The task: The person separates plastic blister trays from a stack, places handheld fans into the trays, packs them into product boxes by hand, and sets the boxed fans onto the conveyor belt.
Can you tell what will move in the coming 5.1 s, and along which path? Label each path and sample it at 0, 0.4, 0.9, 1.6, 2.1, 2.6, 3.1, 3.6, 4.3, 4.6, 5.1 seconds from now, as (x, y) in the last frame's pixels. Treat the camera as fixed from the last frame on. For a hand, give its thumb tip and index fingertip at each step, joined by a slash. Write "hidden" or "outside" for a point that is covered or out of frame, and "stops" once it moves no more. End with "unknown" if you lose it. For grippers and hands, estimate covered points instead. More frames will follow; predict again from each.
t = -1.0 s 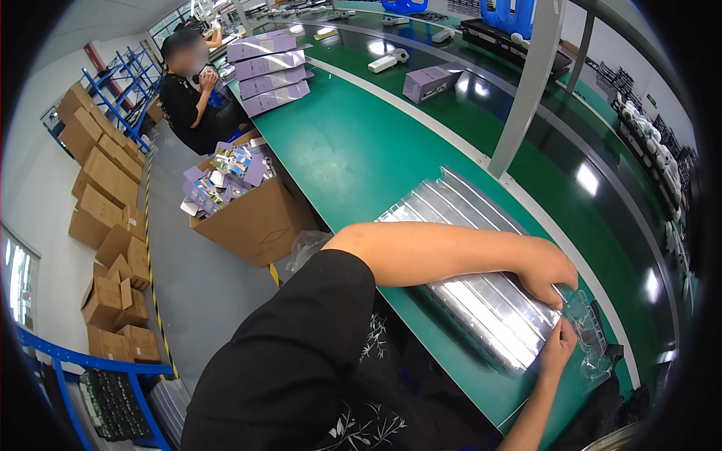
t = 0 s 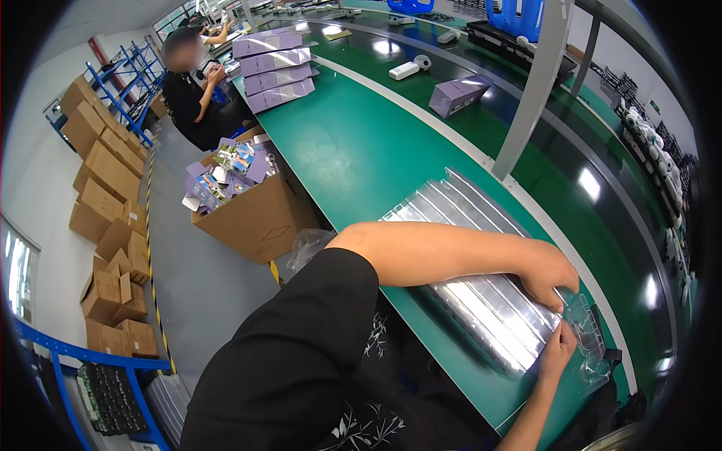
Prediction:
purple product box: (459, 96) (459, 96) (459, 96) (459, 96) (459, 96) (561, 148) (635, 235) (553, 143) (572, 120) (577, 122) (585, 137)
white handheld fan: (408, 68) (408, 68) (408, 68) (408, 68) (408, 68) (408, 68) (408, 68) (408, 68) (408, 68) (485, 72) (504, 118)
clear plastic blister tray: (587, 336) (587, 336) (587, 336) (587, 336) (587, 336) (587, 336) (588, 345) (663, 236) (499, 109) (498, 120) (507, 140)
right hand: (557, 322)/(550, 322) (558, 321)/(549, 324) (558, 322)/(549, 325) (558, 320)/(548, 326) (560, 317)/(548, 331) (559, 313)/(548, 318) (562, 319)/(550, 326) (638, 198)/(625, 210) (492, 93)/(501, 97) (488, 109)/(491, 117) (520, 144)/(516, 136)

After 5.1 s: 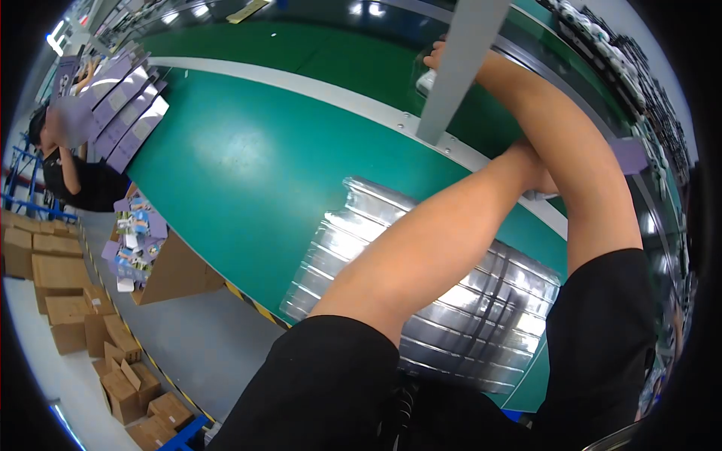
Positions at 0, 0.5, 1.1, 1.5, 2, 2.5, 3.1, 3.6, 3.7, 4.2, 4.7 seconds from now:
purple product box: (623, 158) (590, 164) (603, 207) (607, 215) (611, 248) (602, 213) (645, 277) stops
white handheld fan: (430, 78) (541, 109) (651, 179) (636, 186) (614, 208) (628, 233) (637, 254) stops
clear plastic blister tray: (426, 74) (637, 86) (651, 174) (637, 186) (635, 221) (644, 251) (650, 278) stops
left hand: (577, 182)/(581, 153) (573, 171)/(556, 137) (577, 185)/(562, 171) (579, 193)/(564, 178) (580, 206)/(561, 196) (533, 85)/(530, 102) (546, 102)/(535, 111) (552, 124)/(541, 125) (560, 143)/(551, 138) (560, 309)/(561, 291) (532, 255)/(535, 239)
right hand: (446, 75)/(437, 65) (638, 105)/(642, 75) (648, 197)/(656, 173) (635, 201)/(643, 174) (605, 220)/(613, 202) (601, 228)/(606, 212) (615, 237)/(614, 232) (543, 260)/(546, 267) (542, 260)/(545, 266) (559, 262)/(557, 267) (530, 235)/(532, 243)

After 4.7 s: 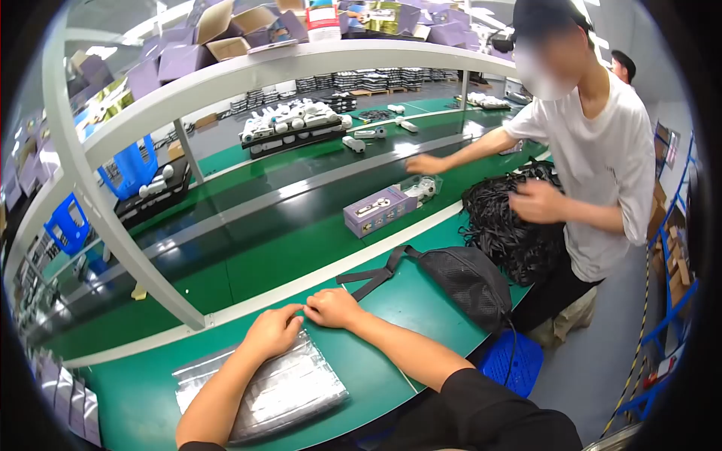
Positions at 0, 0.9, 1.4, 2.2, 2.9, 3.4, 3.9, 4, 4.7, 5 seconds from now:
left hand: (301, 320)/(298, 310) (289, 316)/(288, 319) (288, 316)/(286, 322) (285, 317)/(285, 306) (284, 316)/(282, 321) (288, 316)/(282, 321) (290, 322)/(285, 323) (290, 321)/(285, 323) (291, 317)/(286, 320) (293, 319)/(286, 317)
right hand: (305, 309)/(316, 309) (298, 322)/(299, 317) (296, 315)/(292, 309) (295, 319)/(292, 318) (298, 315)/(299, 313) stops

